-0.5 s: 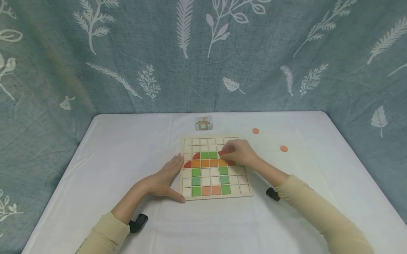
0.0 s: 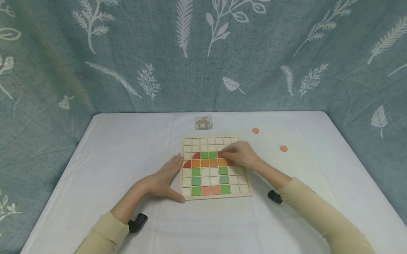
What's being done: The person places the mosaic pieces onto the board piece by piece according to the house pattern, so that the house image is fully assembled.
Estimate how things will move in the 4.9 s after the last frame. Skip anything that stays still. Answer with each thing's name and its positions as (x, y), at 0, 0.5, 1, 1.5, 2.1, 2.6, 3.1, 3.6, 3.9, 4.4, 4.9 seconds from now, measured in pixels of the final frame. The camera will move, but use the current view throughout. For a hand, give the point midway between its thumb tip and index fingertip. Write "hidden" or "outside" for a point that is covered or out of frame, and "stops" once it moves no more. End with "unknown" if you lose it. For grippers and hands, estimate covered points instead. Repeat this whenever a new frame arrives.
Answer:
orange square tile: hidden (294, 196) (294, 196) (294, 196) (290, 193) (291, 192) (271, 180) (221, 151) (213, 148) stops
right hand: (213, 152) (249, 145) (275, 159) (283, 192) (275, 184) (277, 190) (261, 178) (214, 151) (203, 148) (203, 146) (238, 140)

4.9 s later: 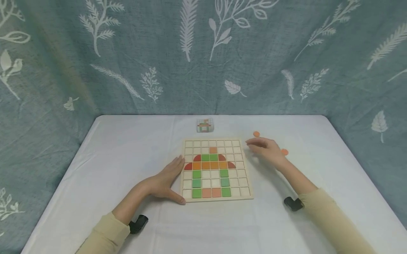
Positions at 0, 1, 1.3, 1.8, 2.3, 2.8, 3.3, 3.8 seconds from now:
orange round tile: (285, 152) (284, 152) (267, 147) (217, 145) (213, 144) stops
right hand: (239, 143) (273, 149) (256, 145) (208, 144) (203, 143) (221, 135) (247, 132) (246, 133)

